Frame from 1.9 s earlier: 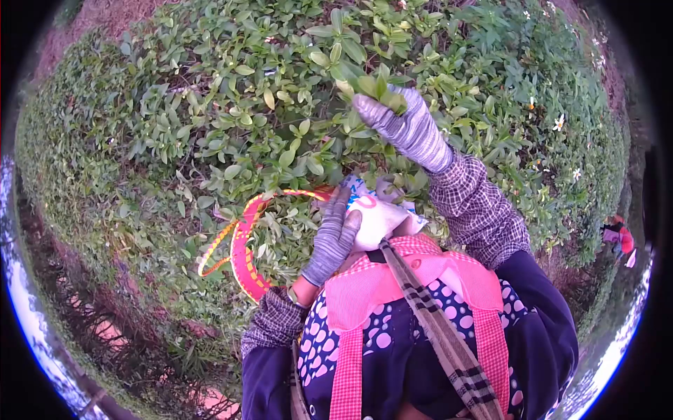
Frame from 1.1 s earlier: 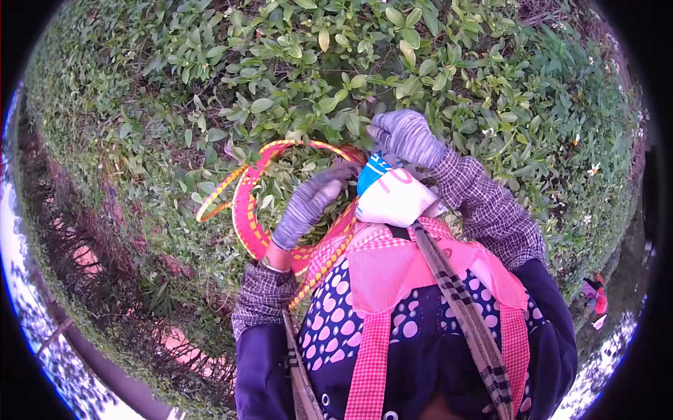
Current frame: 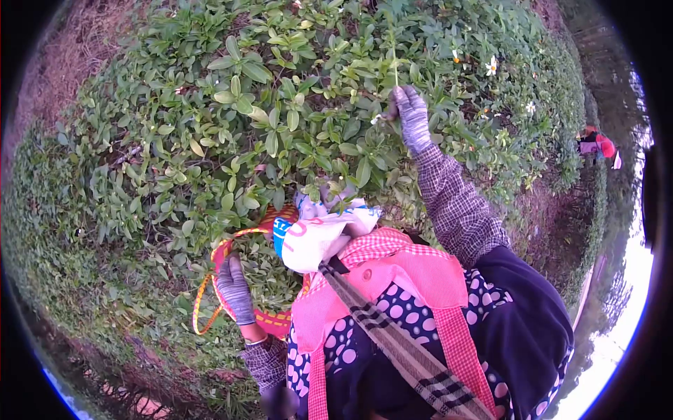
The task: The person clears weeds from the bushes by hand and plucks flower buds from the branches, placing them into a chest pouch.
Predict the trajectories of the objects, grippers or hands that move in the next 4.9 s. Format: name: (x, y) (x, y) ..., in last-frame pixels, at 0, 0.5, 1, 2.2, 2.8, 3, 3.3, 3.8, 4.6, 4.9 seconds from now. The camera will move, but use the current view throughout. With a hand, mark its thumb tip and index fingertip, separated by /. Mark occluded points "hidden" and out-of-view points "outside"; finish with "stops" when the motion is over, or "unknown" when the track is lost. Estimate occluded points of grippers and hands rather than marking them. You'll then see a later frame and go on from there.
small bunch of weed leaves: hidden hidden hidden (360, 84) (472, 143) (453, 132) (453, 109) (411, 78) (351, 59) (341, 68)
left hand: (231, 261)/(234, 255) (258, 224)/(260, 219) (293, 223)/(293, 217) (304, 202)/(304, 198) (301, 197)/(303, 194) (302, 198)/(304, 196) (300, 203)/(301, 200) (299, 228)/(284, 214) (346, 220)/(308, 192) (350, 220)/(312, 190)
right hand: (393, 96)/(390, 99) (452, 237)/(449, 240) (426, 102)/(429, 103) (368, 101)/(368, 89) (461, 146)/(466, 141) (448, 133)/(451, 128) (441, 105)/(442, 107) (400, 74)/(408, 81) (348, 64)/(357, 58) (329, 78)/(345, 79)

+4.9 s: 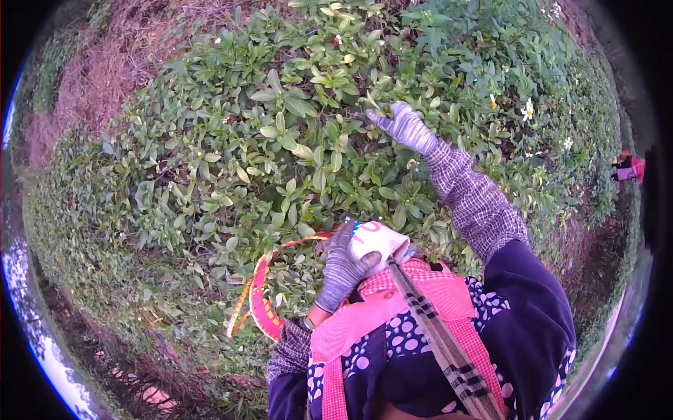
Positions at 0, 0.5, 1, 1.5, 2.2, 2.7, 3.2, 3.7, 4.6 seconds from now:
small bunch of weed leaves: (381, 108) (328, 147) hidden hidden hidden hidden hidden hidden hidden
left hand: (380, 257)/(349, 226) (378, 251)/(347, 217) (370, 248)/(341, 218) (362, 248)/(337, 216) (355, 231)/(328, 202) (344, 223)/(322, 198) (257, 144)/(233, 131) (255, 125)/(233, 119) (249, 131)/(237, 121)
right hand: (369, 119)/(384, 118) (309, 166)/(320, 161) (239, 183)/(242, 169) (244, 156)/(253, 151) (299, 68)/(304, 73) (246, 74)/(251, 48) (263, 75)/(263, 76) (247, 62)/(249, 51) (240, 64)/(249, 61)

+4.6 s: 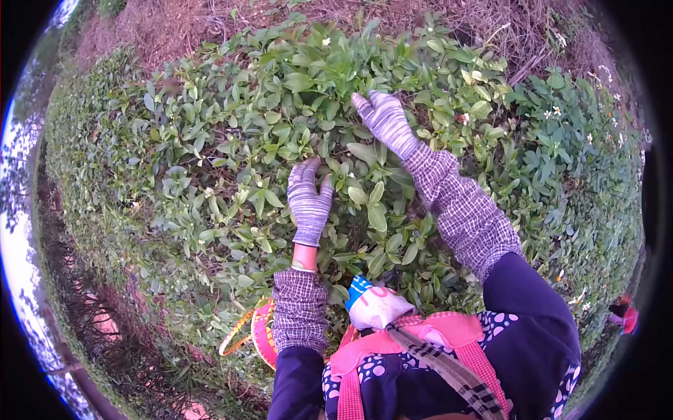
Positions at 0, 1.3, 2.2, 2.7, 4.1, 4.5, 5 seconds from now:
bunch of green weed shoots: hidden (411, 200) (368, 137) (313, 88) (393, 91) (423, 160) (388, 86)
left hand: (326, 179)/(317, 162) (372, 134)/(368, 126) (369, 131)/(372, 124) (366, 133)/(364, 123) (364, 148)/(358, 132) (360, 147)/(356, 133) (365, 147)/(362, 130)
right hand: (351, 100)/(360, 97) (403, 204)/(394, 167) (376, 147)/(377, 130) (326, 113)/(331, 97) (388, 103)/(389, 93) (395, 151)/(392, 156) (371, 92)/(377, 90)

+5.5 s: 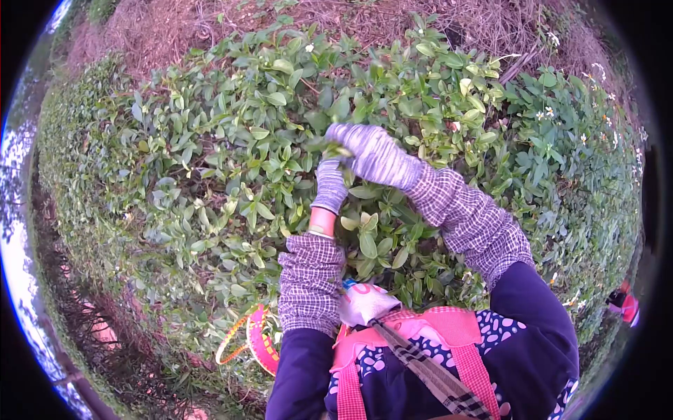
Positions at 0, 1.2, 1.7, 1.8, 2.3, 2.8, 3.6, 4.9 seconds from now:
left hand: (338, 155)/(339, 146) (242, 290)/(240, 280) (269, 280)/(266, 269) (276, 278)/(273, 267) (287, 258)/(286, 249) (414, 188)/(416, 164) (425, 168)/(425, 149) (439, 169)/(439, 164)
right hand: (338, 157)/(330, 138) (332, 206)/(335, 194) (347, 195)/(347, 178) (332, 197)/(337, 184) (469, 210)/(471, 206) (458, 118)/(460, 114) (436, 84)/(434, 83) (479, 104)/(480, 97)

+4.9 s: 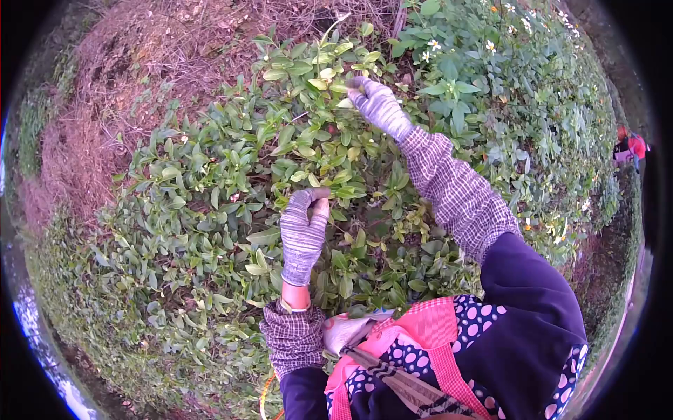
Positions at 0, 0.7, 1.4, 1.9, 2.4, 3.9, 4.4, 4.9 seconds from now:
handful of green and pale leaves: hidden hidden hidden hidden hidden hidden (267, 72) (282, 76)
left hand: (325, 202)/(324, 194) (316, 154)/(302, 140) (324, 170)/(315, 162) (327, 172)/(318, 164) (329, 183)/(320, 177) (331, 176)/(320, 157) (327, 176)/(320, 154) (322, 170)/(312, 154)
right hand: (348, 94)/(349, 84) (304, 83)/(296, 74) (280, 57)/(284, 56) (290, 52)/(291, 53) (275, 73)/(275, 72) (279, 54)/(280, 51) (273, 76)/(266, 72) (285, 83)/(272, 76)

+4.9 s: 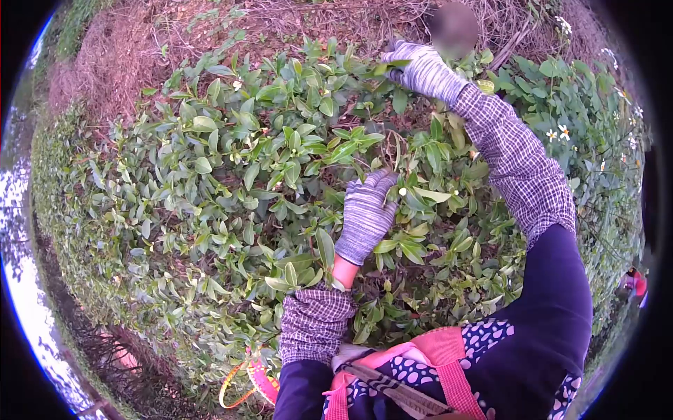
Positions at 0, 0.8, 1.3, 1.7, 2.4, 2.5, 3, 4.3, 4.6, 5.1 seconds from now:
handful of green and pale leaves: (391, 66) (360, 175) (317, 189) (303, 67) (293, 178) (258, 140) (193, 113) (249, 287) (210, 117) (173, 138)
left hand: (393, 200)/(392, 177) (393, 212)/(392, 188) (393, 214)/(393, 187) (389, 220)/(388, 191) (255, 175)/(239, 158) (254, 180)/(243, 166) (252, 194)/(240, 179) (249, 189)/(241, 171) (256, 201)/(249, 182) (260, 201)/(253, 180)
right hand: (391, 76)/(380, 60) (357, 176)/(343, 159) (326, 181)/(312, 168) (295, 76)/(312, 65) (288, 180)/(284, 162) (231, 165)/(229, 138) (188, 130)/(196, 107) (226, 277)/(229, 267) (198, 126)/(214, 117) (174, 152)/(170, 133)

